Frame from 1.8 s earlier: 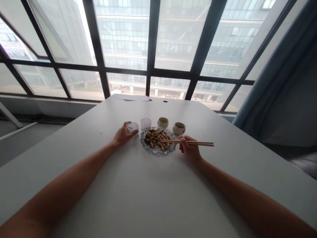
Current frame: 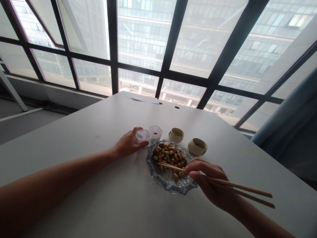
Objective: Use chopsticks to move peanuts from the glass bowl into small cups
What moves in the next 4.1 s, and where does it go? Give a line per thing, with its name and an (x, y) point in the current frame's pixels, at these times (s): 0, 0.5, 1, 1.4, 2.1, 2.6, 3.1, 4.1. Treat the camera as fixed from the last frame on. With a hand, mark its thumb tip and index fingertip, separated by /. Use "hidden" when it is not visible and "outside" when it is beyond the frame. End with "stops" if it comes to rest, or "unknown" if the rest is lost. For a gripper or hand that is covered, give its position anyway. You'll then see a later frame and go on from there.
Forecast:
pair of wooden chopsticks: (208, 180) (203, 172) (209, 152) (212, 152) (214, 152) (209, 177) (213, 177) (202, 146)
left hand: (148, 142)/(142, 129) (148, 143)/(143, 129) (148, 143)/(143, 129) (148, 143)/(142, 129) (148, 143)/(142, 129) (146, 142)/(141, 128) (142, 140)/(140, 125) (144, 143)/(146, 128)
right hand: (190, 171)/(186, 177) (189, 164)/(186, 172) (208, 143)/(201, 149) (213, 142)/(205, 147) (217, 142)/(207, 147) (199, 177)/(196, 172) (199, 172)/(195, 169) (184, 138)/(177, 144)

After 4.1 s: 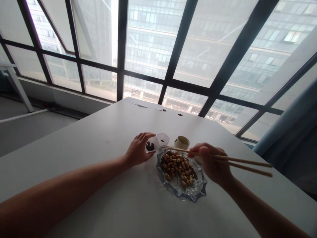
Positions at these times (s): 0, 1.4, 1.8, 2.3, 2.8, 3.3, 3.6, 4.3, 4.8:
pair of wooden chopsticks: (213, 157) (228, 172) (225, 159) (224, 159) (228, 166) (223, 162) (219, 161) (221, 159) (237, 163)
left hand: (154, 150)/(156, 137) (155, 149)/(153, 137) (155, 150)/(153, 137) (154, 149)/(152, 136) (150, 147)/(150, 134) (150, 147)/(149, 134) (149, 147)/(149, 134) (167, 143)/(163, 130) (166, 142)/(171, 128)
right hand: (197, 149)/(188, 154) (211, 165)/(207, 175) (220, 149)/(211, 157) (221, 150)/(210, 157) (218, 156)/(208, 163) (218, 152)/(208, 159) (217, 151)/(207, 158) (221, 150)/(208, 157) (234, 150)/(218, 155)

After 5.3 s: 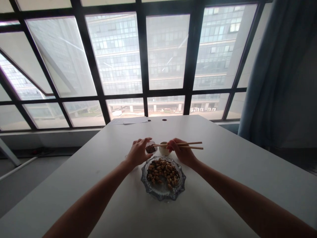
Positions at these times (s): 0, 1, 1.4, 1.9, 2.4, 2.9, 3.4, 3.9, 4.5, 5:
pair of wooden chopsticks: (179, 145) (187, 156) (185, 164) (186, 162) (186, 162) (185, 163) (187, 157) (188, 150) (205, 143) (212, 140)
peanut in shell: hidden hidden (160, 186) (166, 189) (166, 189) (165, 189) (161, 180) (159, 159) (169, 146) (178, 139)
left hand: (152, 153)/(152, 140) (139, 159)/(134, 151) (139, 161)/(135, 152) (139, 161)/(135, 153) (139, 161)/(135, 153) (139, 161)/(136, 153) (139, 161)/(136, 153) (139, 161)/(135, 152) (149, 153)/(143, 141) (172, 152)/(165, 143)
right hand: (171, 140)/(169, 148) (176, 152)/(180, 163) (175, 162)/(179, 172) (174, 160)/(179, 171) (174, 159)/(181, 171) (173, 162)/(180, 173) (177, 150)/(181, 162) (186, 138)/(185, 150) (200, 132)/(194, 143) (209, 128)/(202, 138)

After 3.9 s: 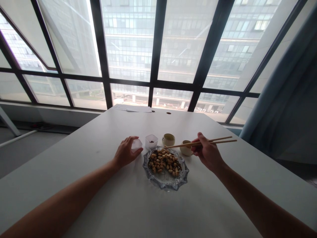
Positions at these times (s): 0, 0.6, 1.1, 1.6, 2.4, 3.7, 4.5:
pair of wooden chopsticks: (197, 143) (220, 138) (225, 137) (220, 139) (202, 150) (194, 160) (200, 158)
peanut in shell: (165, 148) (178, 136) (187, 131) (185, 136) hidden hidden hidden
left hand: (141, 148)/(138, 139) (153, 141)/(148, 129) (176, 145)/(169, 135) (174, 150)/(175, 136) (173, 140)/(169, 131) (133, 142)/(132, 141) (138, 148)/(133, 139)
right hand: (198, 131)/(194, 143) (217, 126)/(205, 138) (225, 124)/(213, 135) (218, 128)/(206, 138) (188, 148)/(190, 162) (178, 155)/(192, 169) (202, 147)/(193, 155)

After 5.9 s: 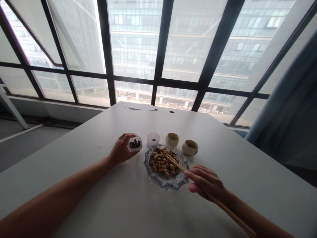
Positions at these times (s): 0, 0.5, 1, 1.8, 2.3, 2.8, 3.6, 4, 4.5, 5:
pair of wooden chopsticks: (197, 183) (207, 168) (205, 161) (201, 143) (211, 149) (208, 155) (209, 159) (199, 161) (203, 163) (203, 164)
left hand: (138, 149)/(136, 137) (141, 146)/(137, 132) (158, 143)/(155, 130) (157, 143)/(156, 129) (149, 141)/(145, 134) (137, 141)/(135, 137) (138, 143)/(135, 138) (138, 143)/(135, 137) (139, 145)/(134, 135) (140, 148)/(134, 136)
right hand: (189, 189)/(181, 178) (203, 160)/(192, 161) (206, 151)/(195, 156) (191, 134)/(186, 147) (194, 142)/(193, 155) (192, 148)/(194, 162) (193, 152)/(195, 166) (199, 148)/(193, 157) (204, 152)/(193, 159) (204, 153)/(193, 160)

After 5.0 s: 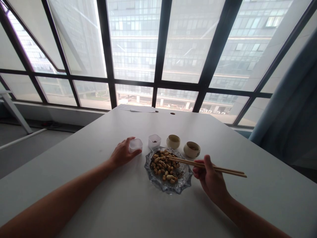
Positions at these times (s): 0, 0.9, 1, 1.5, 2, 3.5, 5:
pair of wooden chopsticks: (205, 167) (196, 192) (196, 192) (197, 193) (196, 192) (197, 191) (206, 151)
left hand: (141, 150)/(135, 139) (140, 150)/(135, 140) (140, 150)/(135, 140) (140, 150)/(135, 140) (137, 149)/(135, 137) (138, 145)/(133, 139) (157, 145)/(160, 131)
right hand: (205, 155)/(195, 162) (192, 208)/(180, 186) (193, 208)/(180, 187) (196, 205)/(184, 188) (195, 202)/(185, 186) (196, 198)/(185, 186) (199, 142)/(189, 146)

